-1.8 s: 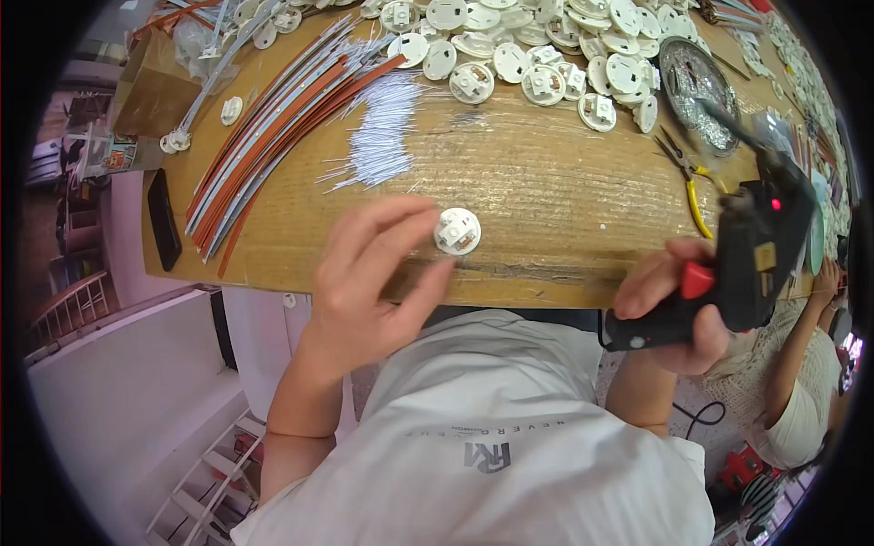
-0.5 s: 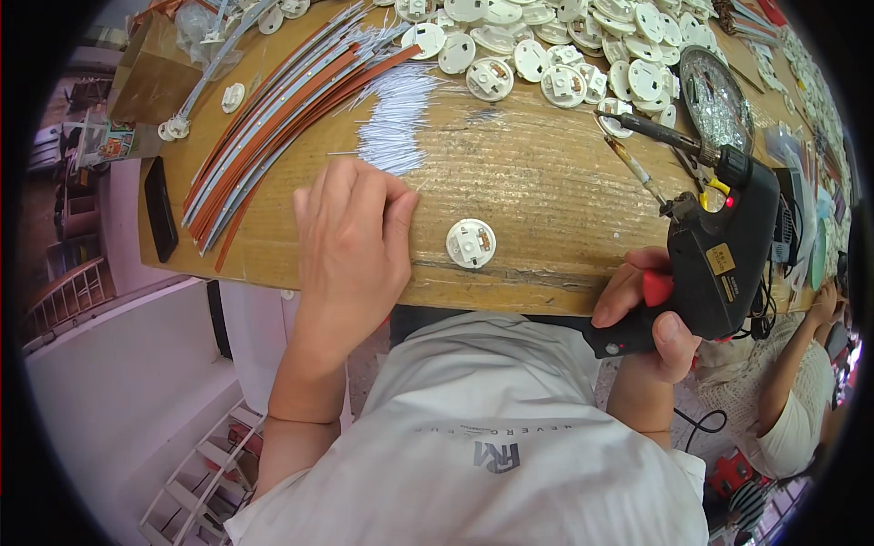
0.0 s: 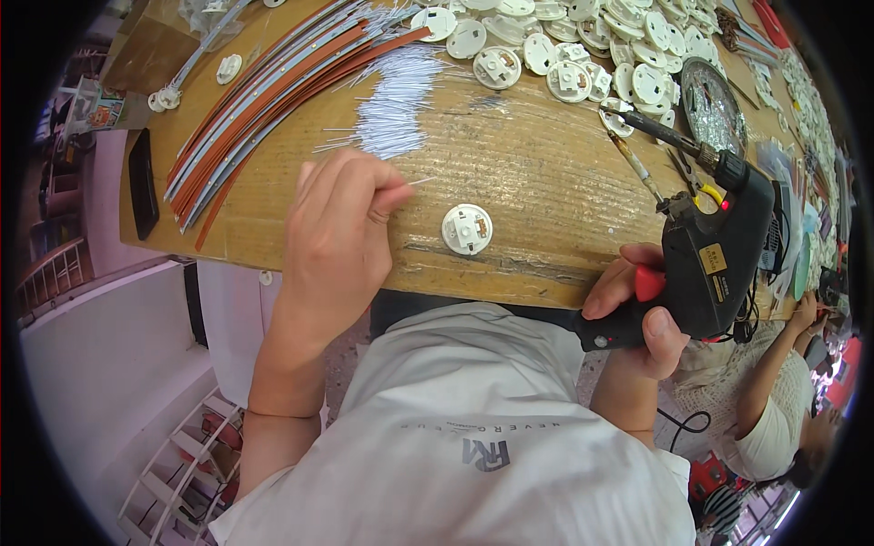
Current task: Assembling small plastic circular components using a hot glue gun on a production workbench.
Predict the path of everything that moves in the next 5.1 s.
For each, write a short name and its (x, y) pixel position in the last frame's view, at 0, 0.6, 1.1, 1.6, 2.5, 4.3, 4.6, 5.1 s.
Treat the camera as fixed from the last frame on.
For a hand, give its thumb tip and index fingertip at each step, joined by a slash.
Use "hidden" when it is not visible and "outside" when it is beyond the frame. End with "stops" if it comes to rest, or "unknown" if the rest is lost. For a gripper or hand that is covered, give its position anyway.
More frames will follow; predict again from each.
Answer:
black soldering gun with red trigger: (713, 253) (645, 288) (630, 285) (634, 289) (653, 269) (594, 203) (577, 203) (572, 204)
short white wire: (418, 182) (454, 215) (457, 215) (456, 218) (457, 217) hidden hidden hidden
left hand: (400, 191)/(395, 187) (431, 231)/(434, 214) (431, 231)/(438, 219) (430, 231)/(438, 220) (432, 234)/(436, 220) (458, 224)/(458, 215) stops
right hand: (661, 312)/(629, 234) (603, 367)/(638, 255) (593, 357)/(601, 325) (592, 374)/(625, 272) (612, 358)/(609, 290) (548, 290)/(532, 202) (536, 295)/(524, 201) (537, 294)/(514, 218)

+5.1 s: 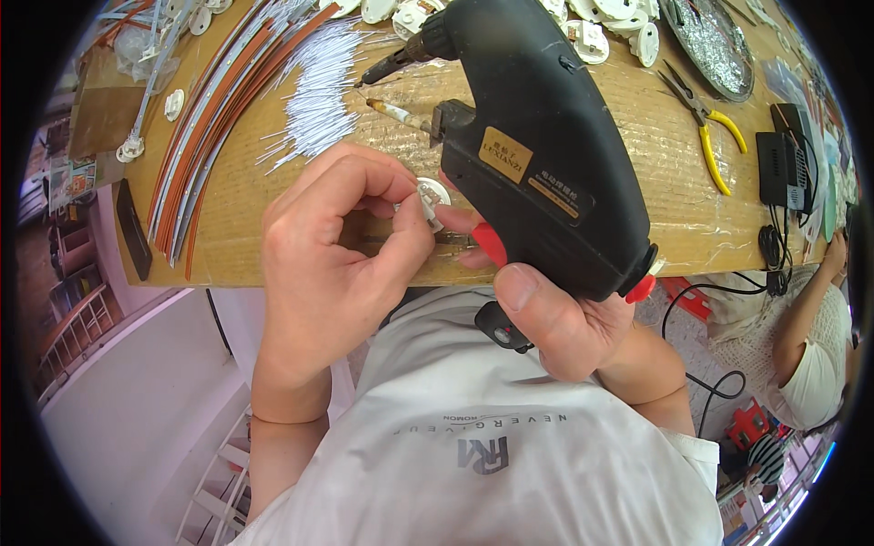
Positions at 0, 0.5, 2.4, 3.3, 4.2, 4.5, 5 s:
black soldering gun with red trigger: (539, 157) (539, 156) (612, 235) (636, 227) (588, 174) (590, 177) (637, 152)
round white plastic base: (427, 205) (428, 205) (430, 207) (430, 207) (442, 223) stops
left hand: (408, 204)/(403, 199) (413, 202)/(404, 198) (417, 205)/(412, 200) (413, 205)/(413, 202) (427, 208)/(417, 191) (425, 199)/(427, 185) (230, 89)/(219, 84)
right hand: (509, 275)/(474, 187) (487, 271)/(484, 203) (588, 340)/(578, 265) (606, 332)/(588, 265) (542, 303)/(496, 216) (548, 282)/(508, 209) (602, 252)/(553, 192)

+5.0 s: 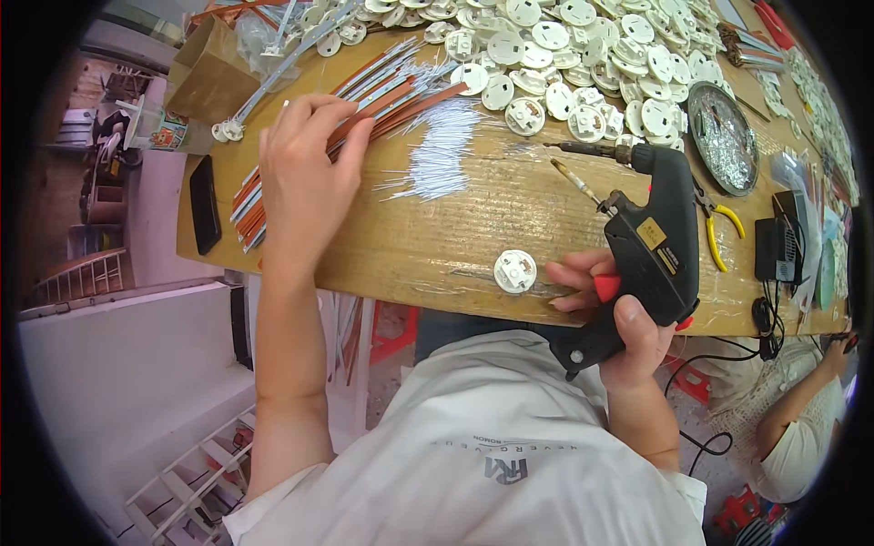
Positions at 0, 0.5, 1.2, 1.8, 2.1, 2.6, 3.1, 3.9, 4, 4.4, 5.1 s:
black soldering gun with red trigger: (655, 235) (649, 238) (646, 243) (659, 255) (646, 265) (607, 281) (616, 287) (634, 284) (653, 278) (657, 339) (633, 360)
thin LED strip with wire leads: hidden hidden hidden (507, 329) (508, 341) (513, 341) (517, 343) (516, 339) (487, 349) (491, 316) (484, 315)
left hand: (364, 121)/(354, 112) (330, 109)/(326, 112) (320, 112)/(321, 112) (468, 333)/(471, 329) (474, 346)/(475, 343) (517, 349)/(520, 338) (523, 356)/(527, 352) (516, 342)/(524, 330) (516, 339)/(522, 332) (496, 305)/(504, 301) (500, 302)/(501, 298)
right hand: (627, 299)/(595, 260) (615, 303)/(584, 260) (615, 305)/(585, 257) (565, 323)/(588, 245) (549, 331)/(567, 263) (536, 345)/(544, 309) (534, 348)/(543, 319) (546, 346)/(562, 293) (565, 342)/(577, 283) (606, 407)/(617, 345) (604, 395)/(614, 376)

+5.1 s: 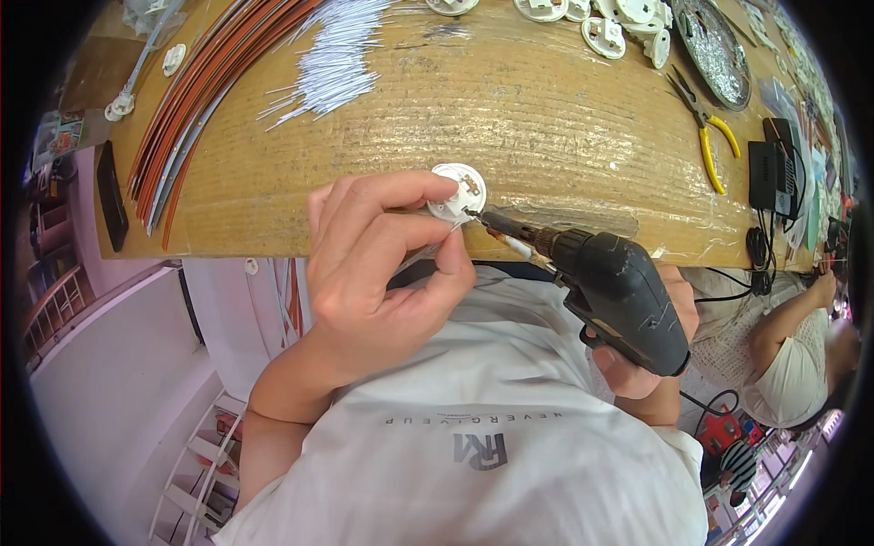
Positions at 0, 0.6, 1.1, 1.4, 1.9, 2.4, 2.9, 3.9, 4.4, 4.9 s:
black soldering gun with red trigger: (621, 300) (614, 301) (672, 291) (700, 277) (613, 209) (618, 203) (591, 155) (640, 146) (630, 147) (629, 149)
thin LED strip with wire leads: (421, 257) (422, 254) (421, 255) (420, 255) (414, 262) hidden hidden (387, 321) (399, 302) (397, 304)
right hand: (589, 346)/(598, 319) (591, 345)/(601, 319) (621, 362)/(633, 270) (640, 361)/(604, 286) (582, 333)/(506, 209) (592, 328)/(517, 197) (568, 273)/(511, 175) (590, 234)/(576, 185) (613, 238)/(545, 170) (604, 240)/(544, 168)

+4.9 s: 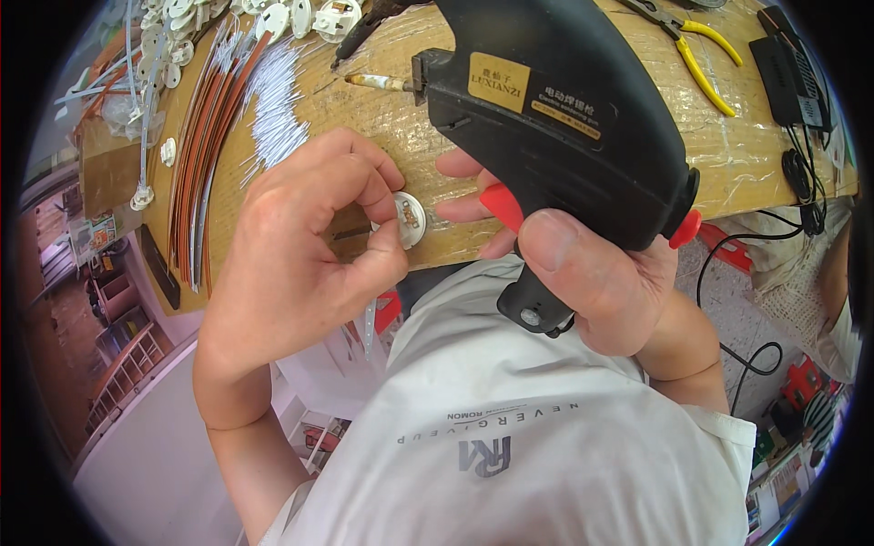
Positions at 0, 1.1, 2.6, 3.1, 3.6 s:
black soldering gun with red trigger: (549, 102) (600, 106) (590, 245) stops
thin LED strip with wire leads: (369, 322) (344, 337) stops
left hand: (375, 234)/(365, 224) (382, 237)/(374, 224) (384, 234)/(380, 224) (386, 237)/(384, 226) (386, 236)/(389, 227)
right hand: (528, 229)/(467, 160) (564, 230)/(491, 178) (583, 333)/(565, 304) stops

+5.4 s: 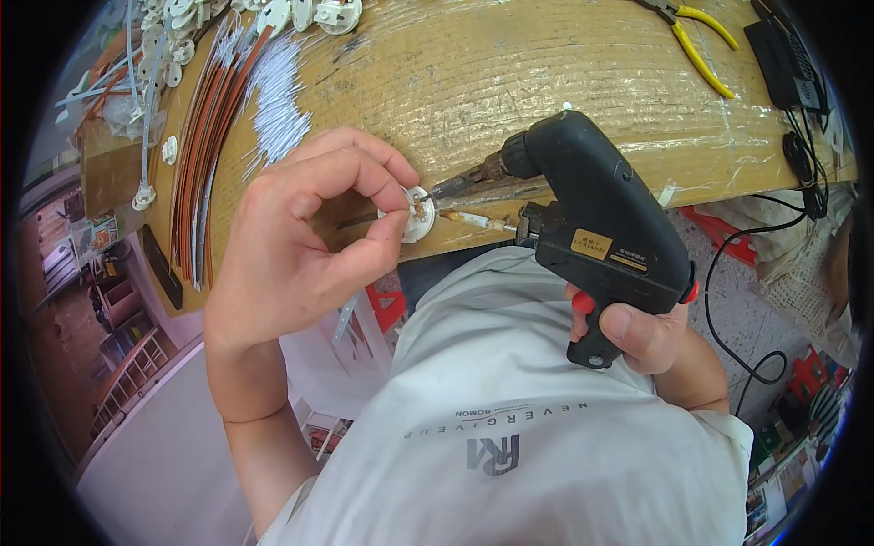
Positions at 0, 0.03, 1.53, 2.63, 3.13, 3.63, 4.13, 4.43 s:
black soldering gun with red trigger: (608, 225) (607, 225) (594, 242) (611, 238) (790, 172) hidden (762, 59) (735, 59)
thin LED strip with wire leads: (344, 321) (344, 321) (347, 322) (347, 323) (343, 333) (338, 332) (326, 342) (338, 332)
right hand: (601, 317)/(580, 284) (600, 317)/(580, 286) (588, 329)/(578, 311) (596, 328)/(589, 311) (765, 266)/(711, 173) (794, 66)/(772, 50) (759, 133)/(711, 62) (716, 138)/(680, 61)

